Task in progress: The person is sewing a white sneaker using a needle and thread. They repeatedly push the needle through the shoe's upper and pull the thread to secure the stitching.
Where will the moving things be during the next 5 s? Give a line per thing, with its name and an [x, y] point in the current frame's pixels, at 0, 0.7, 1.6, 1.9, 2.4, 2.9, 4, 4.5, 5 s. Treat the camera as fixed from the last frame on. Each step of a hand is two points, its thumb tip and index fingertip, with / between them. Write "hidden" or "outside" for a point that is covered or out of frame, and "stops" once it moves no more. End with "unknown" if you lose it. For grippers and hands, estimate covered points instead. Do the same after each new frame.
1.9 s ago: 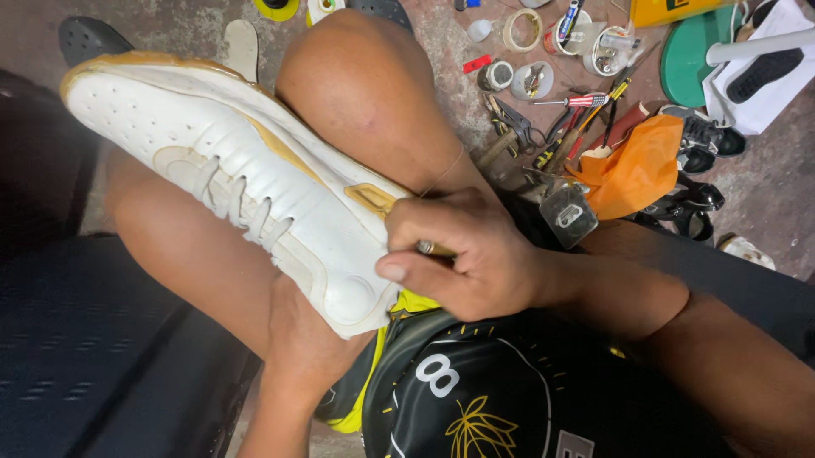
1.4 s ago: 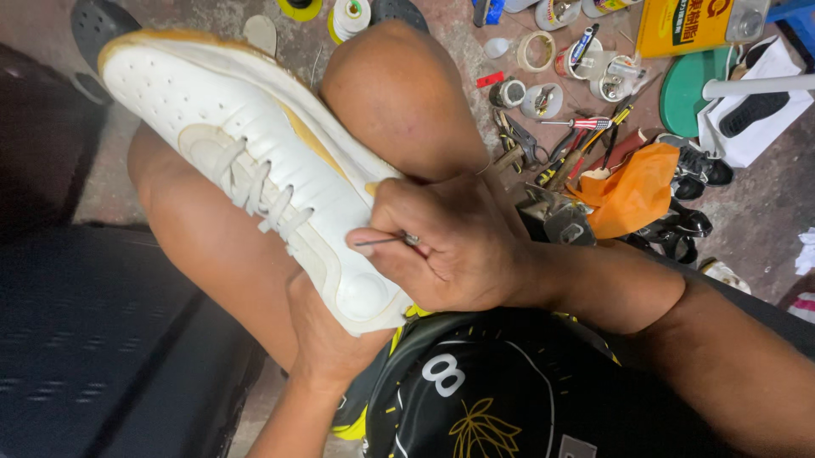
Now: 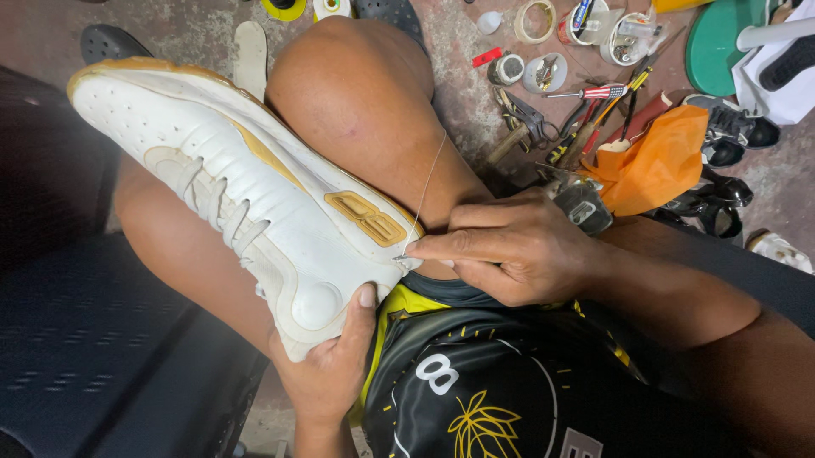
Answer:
white sneaker with tan sole: [255, 191] [229, 183] [267, 178] [274, 184] [276, 189] [251, 191] [262, 183] stops
sewing awl with wooden handle: [414, 257] [401, 253] [469, 225] [468, 221] [471, 216] [452, 236] hidden [448, 227] [517, 201]
white sewing thread: [428, 184] [428, 184] [272, 311] [364, 301] [353, 302] [426, 178] [436, 165] [440, 224] [440, 224]
left hand: [364, 290]/[352, 269] [376, 278]/[363, 270] [256, 358]/[227, 345] [361, 313]/[355, 308] [340, 319]/[339, 313] [319, 318]/[332, 312] [358, 288]/[353, 255] [375, 289]/[373, 272] [282, 325]/[276, 309]
right hand: [451, 260]/[415, 247] [440, 269]/[408, 249] [448, 240]/[445, 229] [444, 233]/[441, 223] [444, 230]/[443, 223] [423, 250]/[425, 241] [447, 262]/[428, 237] [443, 241]/[480, 207] [461, 222]/[513, 191]

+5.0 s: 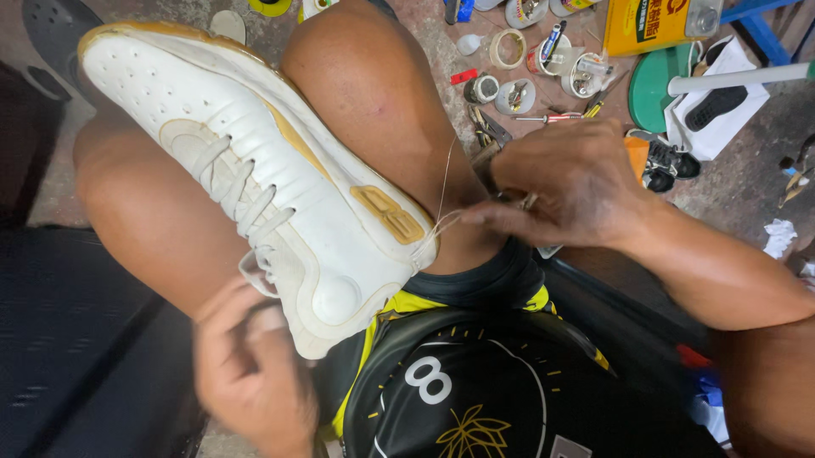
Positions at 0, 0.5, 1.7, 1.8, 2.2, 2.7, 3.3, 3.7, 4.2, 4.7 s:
white sneaker with tan sole: [267, 172] [259, 169] [268, 169] [268, 171] [268, 177] [264, 166] [259, 180] [248, 182] [249, 170] [259, 182]
sewing awl with wooden handle: [525, 201] hidden [621, 33] [586, 84] [450, 289] [450, 255] [442, 249] [436, 250] [438, 248] [472, 222]
white sewing thread: [443, 223] [436, 207] [425, 235] [422, 287] [428, 287] [440, 212] [451, 182] [446, 187] [450, 181] [440, 225]
left hand: [279, 319]/[274, 302] [400, 285]/[391, 284] [453, 304]/[356, 220] [453, 304]/[357, 218] [451, 306]/[362, 221] [306, 310]/[293, 288] [256, 313]/[254, 355] [301, 324]/[293, 320] [372, 300]/[364, 269] [366, 299]/[349, 277]
right hand: [469, 219]/[520, 192] [435, 289]/[454, 235] [560, 40]/[572, 38] unknown

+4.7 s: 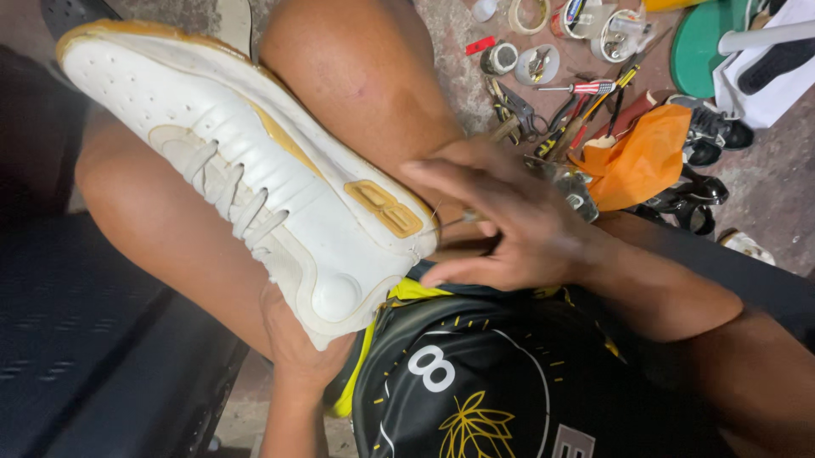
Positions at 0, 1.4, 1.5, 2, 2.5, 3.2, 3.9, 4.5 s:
white sneaker with tan sole: [255, 174] [239, 161] [235, 158] [234, 162] [259, 175] [258, 171] [250, 176] [243, 162]
sewing awl with wooden handle: [469, 216] [351, 224] [338, 209] [363, 206] [383, 229] [407, 257] hidden hidden
white sewing thread: [436, 219] [448, 161] [445, 159] [428, 144] [420, 180] stops
left hand: [366, 290]/[348, 269] [380, 279]/[363, 250] [379, 278]/[358, 249] [363, 280]/[353, 260] [359, 285]/[337, 256] [359, 275]/[340, 250] [376, 271]/[367, 257] [368, 272]/[362, 260]
right hand: [434, 284]/[416, 171] [295, 231]/[338, 226] [279, 219]/[322, 213] [309, 214]/[350, 213] [466, 209]/[439, 186] [443, 261]/[412, 247] [446, 275]/[410, 247] [405, 270]/[395, 256]

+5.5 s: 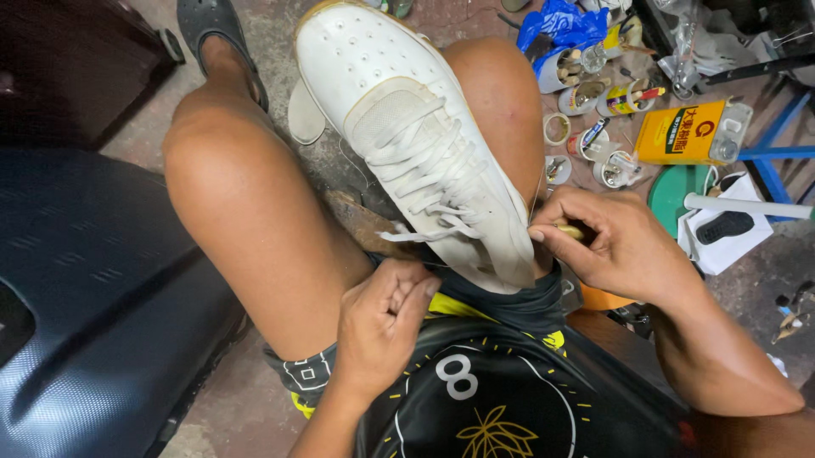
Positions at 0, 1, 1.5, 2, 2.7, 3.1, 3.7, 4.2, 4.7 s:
white sneaker with tan sole: [420, 146] [421, 151] [420, 167] [428, 161] [428, 153] [418, 163] [447, 149] [435, 144] [433, 142]
sewing awl with wooden handle: [567, 232] [568, 229] hidden hidden [559, 223] [614, 205] [583, 234] [557, 259] [539, 274]
white sewing thread: [439, 266] [433, 303] [550, 190] [559, 178] [560, 183] [543, 219] [555, 203] [566, 247] [525, 226]
left hand: [427, 282]/[423, 281] [413, 307]/[414, 310] [454, 256]/[444, 258] [474, 262]/[474, 250] [485, 263]/[483, 250] [415, 278]/[419, 264] [506, 257]/[509, 249] [495, 280]/[507, 218] [536, 304]/[486, 199]
right hand: [537, 234]/[544, 233] [537, 235]/[541, 228] [524, 251]/[530, 245] [530, 249]/[545, 239] [543, 240]/[583, 221] [573, 219]/[631, 211] [524, 281]/[537, 243] [543, 277]/[551, 263] [555, 204]/[567, 201]

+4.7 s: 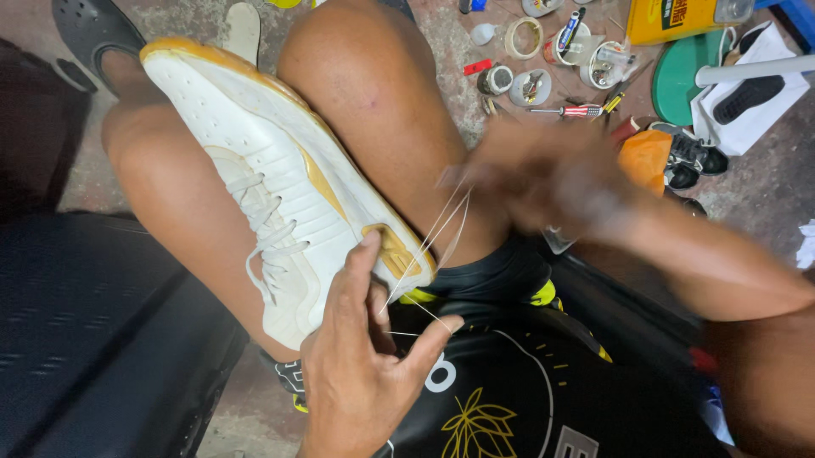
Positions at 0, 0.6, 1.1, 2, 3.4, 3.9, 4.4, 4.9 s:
sewing awl with wooden handle: [457, 288] [442, 309] [455, 268] [459, 258] [453, 229] [504, 231] [408, 287] [396, 262]
white sewing thread: [430, 239] [417, 308] [449, 273] [285, 315] hidden [459, 256] [444, 197] [457, 188]
left hand: [455, 326]/[365, 234] [448, 323]/[362, 238] [336, 336]/[325, 313] [266, 350]/[258, 347] [380, 302]/[349, 271] [373, 308]/[375, 276] [397, 301]/[383, 273] [387, 285]/[373, 270]
right hand: [477, 188]/[491, 181] [457, 288]/[424, 261] [435, 329]/[410, 250] [415, 300]/[407, 238] [438, 287]/[422, 189] [469, 261]/[486, 260] [373, 292]/[411, 286] [350, 268]/[382, 266]

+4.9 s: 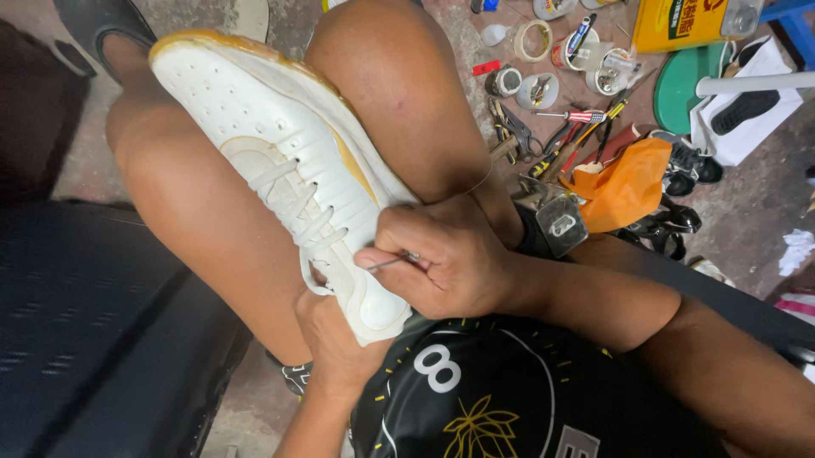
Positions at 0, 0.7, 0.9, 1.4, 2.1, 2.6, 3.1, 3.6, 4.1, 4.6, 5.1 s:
white sneaker with tan sole: [299, 172] [301, 188] [302, 182] [301, 185] [297, 170] [324, 175] [314, 180] [324, 177] [331, 177] [324, 179] [299, 191]
sewing awl with wooden handle: [411, 257] [433, 272] [428, 265] [428, 261] [473, 245] [505, 234] [499, 222] [505, 223] [510, 220] [500, 224] [431, 260]
white sewing thread: [478, 184] [455, 201] [455, 201] [455, 201] [455, 201] [316, 371] [326, 356] [334, 344] [341, 334] [288, 418] [455, 191]
left hand: [396, 281]/[381, 265] [394, 295]/[385, 274] [393, 294]/[384, 275] [405, 292]/[393, 277] [409, 282]/[399, 298] [314, 365]/[315, 363] [374, 290]/[327, 260] [369, 309]/[337, 292] [335, 339]/[324, 336] [279, 409]/[285, 410] [353, 293]/[358, 284]
right hand: [365, 261]/[397, 260] [467, 276]/[440, 258] [464, 276]/[436, 257] [472, 285]/[444, 257] [449, 286]/[441, 270] [480, 246]/[477, 243] [468, 238]/[475, 238] [474, 238]/[481, 238] [479, 236]/[484, 236] [467, 239]/[469, 237] [439, 269]/[447, 258]

